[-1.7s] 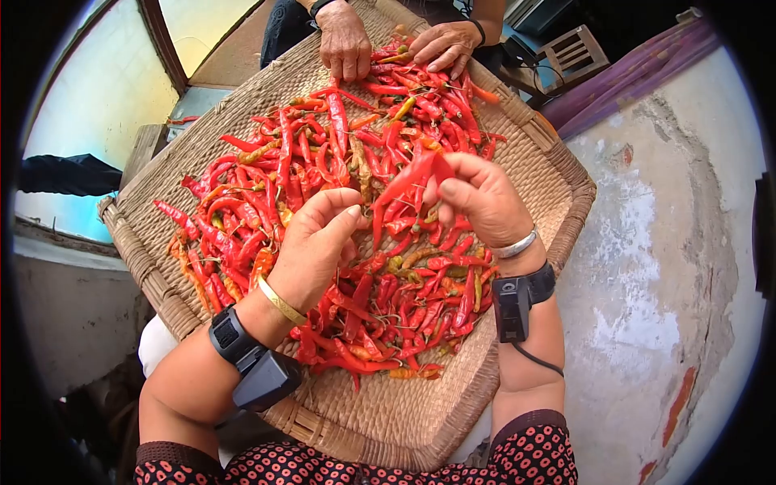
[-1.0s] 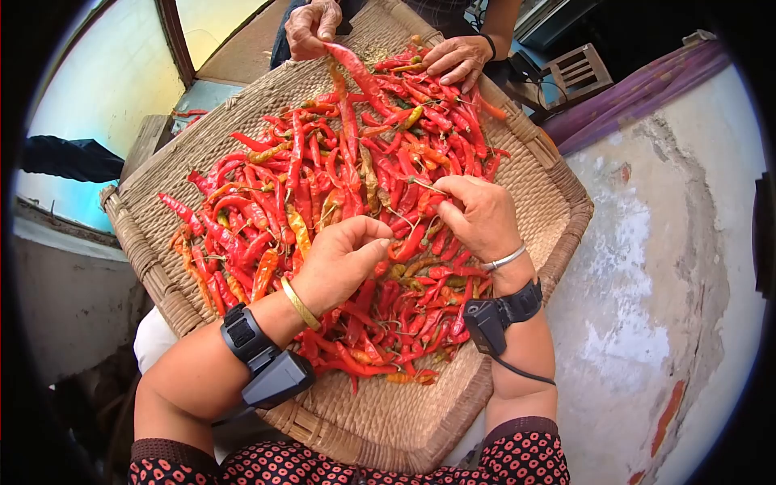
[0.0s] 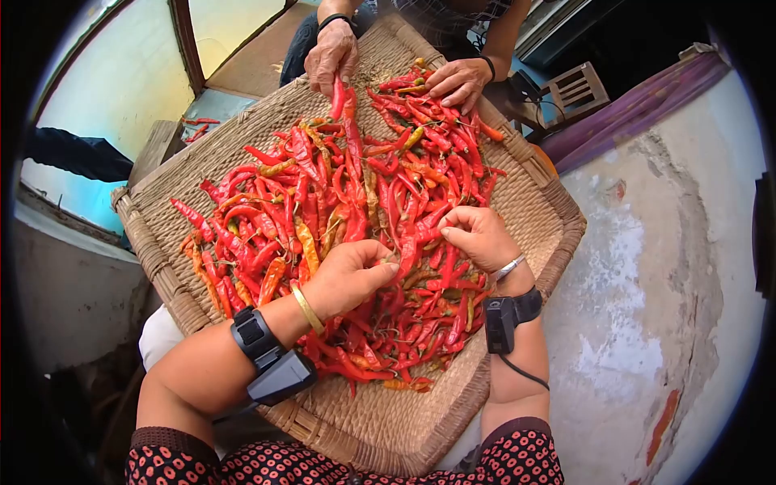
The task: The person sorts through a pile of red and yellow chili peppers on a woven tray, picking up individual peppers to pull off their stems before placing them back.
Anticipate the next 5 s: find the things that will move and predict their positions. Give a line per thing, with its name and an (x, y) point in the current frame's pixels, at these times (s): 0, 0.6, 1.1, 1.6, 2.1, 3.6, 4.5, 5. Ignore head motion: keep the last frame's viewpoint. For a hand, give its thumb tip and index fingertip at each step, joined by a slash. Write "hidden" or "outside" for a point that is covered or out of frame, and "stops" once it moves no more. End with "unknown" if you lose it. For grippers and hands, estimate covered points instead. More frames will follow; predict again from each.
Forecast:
left hand: (399, 268)/(395, 270) (403, 308)/(404, 298) (398, 322)/(401, 313) (403, 320)/(407, 311) (395, 289)/(403, 271) (370, 318)/(383, 285) (401, 304)/(398, 289) (381, 218)/(383, 203)
right hand: (443, 232)/(441, 232) (407, 253)/(413, 237) (463, 221)/(467, 225) (398, 251)/(415, 245) (452, 192)/(450, 166) (414, 297)/(413, 275) (410, 288)/(410, 283) (417, 275)/(414, 261)

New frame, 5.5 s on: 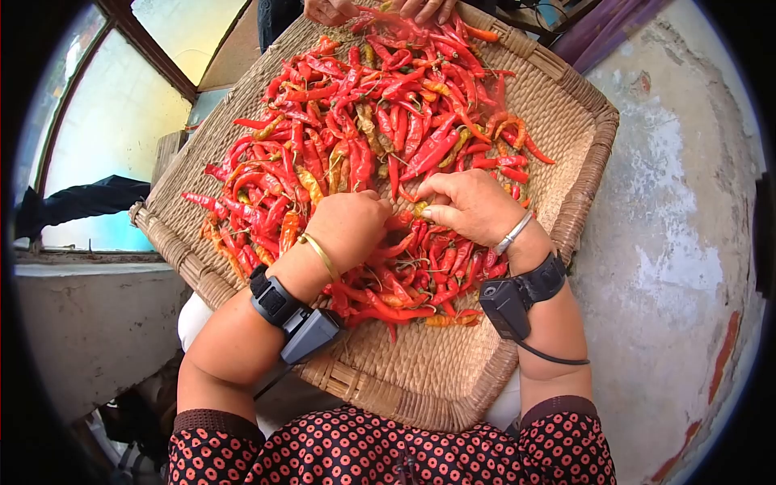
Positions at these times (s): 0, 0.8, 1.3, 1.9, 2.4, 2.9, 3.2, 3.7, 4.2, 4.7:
small orange-red chili pepper: hidden hidden (416, 210) (444, 157) (402, 72) hidden hidden hidden hidden hidden
red chili pepper: hidden hidden hidden hidden hidden hidden hidden hidden (409, 223) (340, 75)
left hand: (379, 229)/(375, 217) (383, 250)/(384, 239) (403, 221)/(402, 203) (385, 238)/(401, 197) (408, 291)/(425, 265) (421, 295)/(438, 274) (423, 309)/(437, 293) (421, 286)/(428, 274) (405, 235)/(413, 209) (302, 75)/(309, 67)
right hand: (427, 212)/(424, 193) (451, 210)/(452, 208) (425, 209)/(420, 200) (470, 140)/(459, 130) (498, 128)/(506, 62) (414, 231)/(392, 197) (404, 225)/(398, 219) (421, 244)/(393, 222) (416, 250)/(412, 235) (443, 217)/(444, 191)

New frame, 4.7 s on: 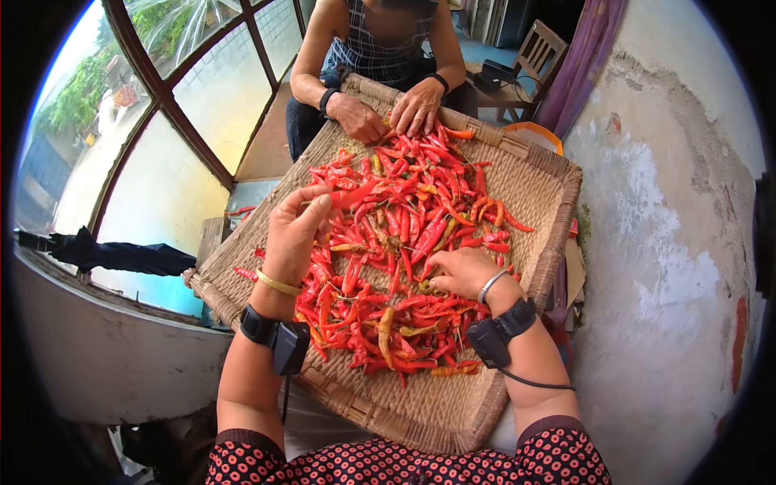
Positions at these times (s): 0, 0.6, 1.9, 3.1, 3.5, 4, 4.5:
curved orange-red chili pepper: hidden hidden hidden hidden (414, 297) (414, 297) (401, 271)
left hand: (329, 197)/(333, 190) (398, 343)/(406, 313) (394, 319)/(399, 294) (405, 298)/(408, 293) (390, 301)/(388, 306) (384, 273)/(391, 259) (385, 296)/(386, 296)
right hand: (433, 285)/(435, 267) (427, 308)/(419, 284) (439, 309)/(433, 292) (425, 291)/(413, 277) (434, 291)/(421, 276) (431, 291)/(417, 283) (434, 259)/(426, 254)

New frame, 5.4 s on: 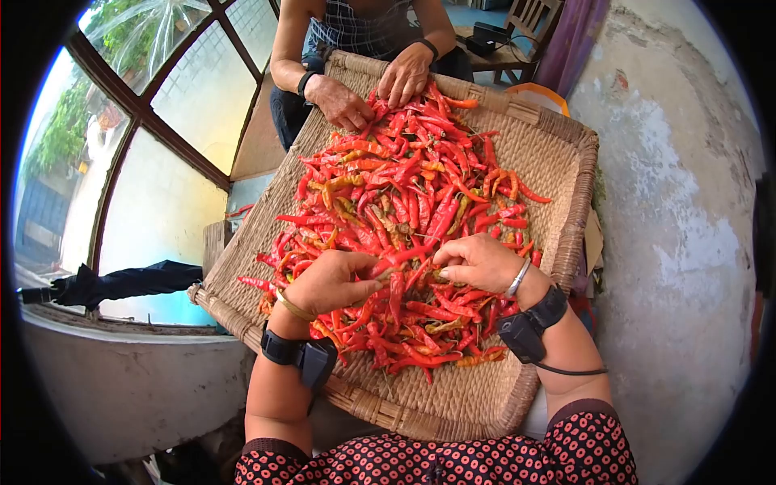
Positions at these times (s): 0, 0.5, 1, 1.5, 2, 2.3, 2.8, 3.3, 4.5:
wrinkled orange-red chili pepper: hidden hidden hidden (431, 291) (414, 285) (329, 167) hidden hidden hidden
left hand: (384, 288)/(380, 283) (345, 215)/(347, 202) (393, 305)/(397, 295) (423, 306)/(421, 298) (397, 302)/(392, 305) (347, 215)/(347, 193) (395, 311)/(393, 294) (401, 331)/(402, 320) (430, 322)/(436, 303)
right hand: (444, 276)/(438, 265) (446, 276)/(439, 262) (443, 279)/(438, 265) (439, 297)/(431, 289) (445, 281)/(441, 273) (445, 272)/(439, 262) (448, 295)/(441, 276) (459, 301)/(454, 294) (441, 294)/(435, 302)

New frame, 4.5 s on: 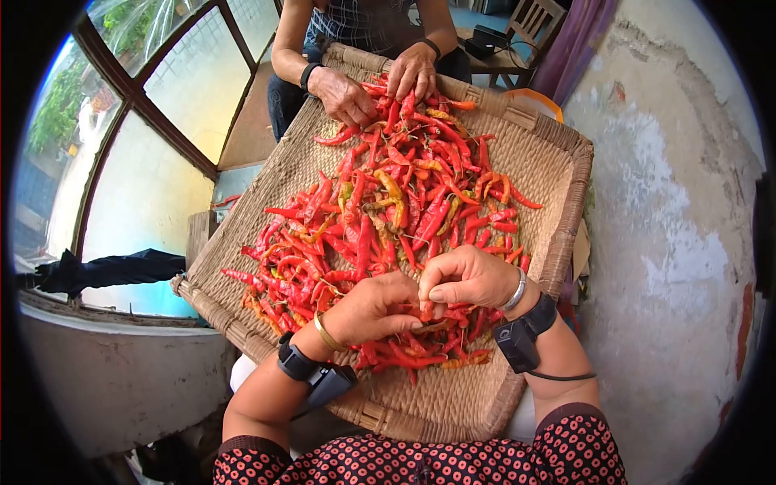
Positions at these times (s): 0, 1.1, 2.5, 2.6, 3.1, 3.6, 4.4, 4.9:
smooth red chili pepper: hidden hidden (362, 292) (357, 286) (340, 263) (327, 214) (344, 223) (381, 274)
yellow chili pepper: hidden hidden hidden (356, 275) (380, 240) hidden hidden hidden
left hand: (419, 324)/(425, 305) (306, 251)/(289, 222) (366, 293)/(357, 282) (358, 287)/(346, 277) (335, 270)/(332, 248) (329, 236)/(342, 236) (348, 242)/(358, 245) (379, 275)/(381, 287)
right hand: (432, 296)/(425, 303) (428, 283)/(423, 271) (369, 294)/(360, 266) (353, 292)/(352, 274) (391, 240)/(386, 230) (399, 243)/(403, 228) (416, 187)/(413, 174) (393, 262)/(387, 259)

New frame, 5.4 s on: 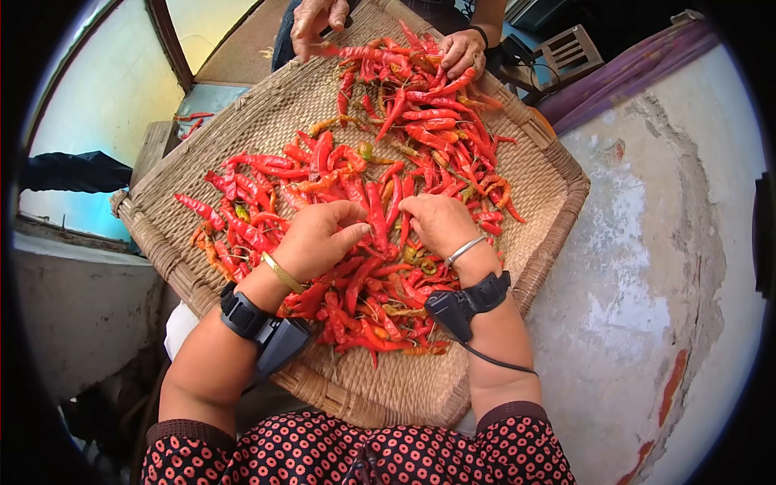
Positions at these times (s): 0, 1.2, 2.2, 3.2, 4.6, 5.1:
left hand: (366, 230)/(362, 217) (361, 250)/(360, 235) (353, 228)/(342, 205) (378, 254)/(381, 230) (342, 247)/(342, 234) (363, 249)/(362, 241)
right hand: (414, 211)/(403, 198) (389, 228)/(403, 221) (455, 163)/(451, 142) (407, 245)/(409, 236) (405, 238)/(406, 232) (411, 203)/(408, 171)

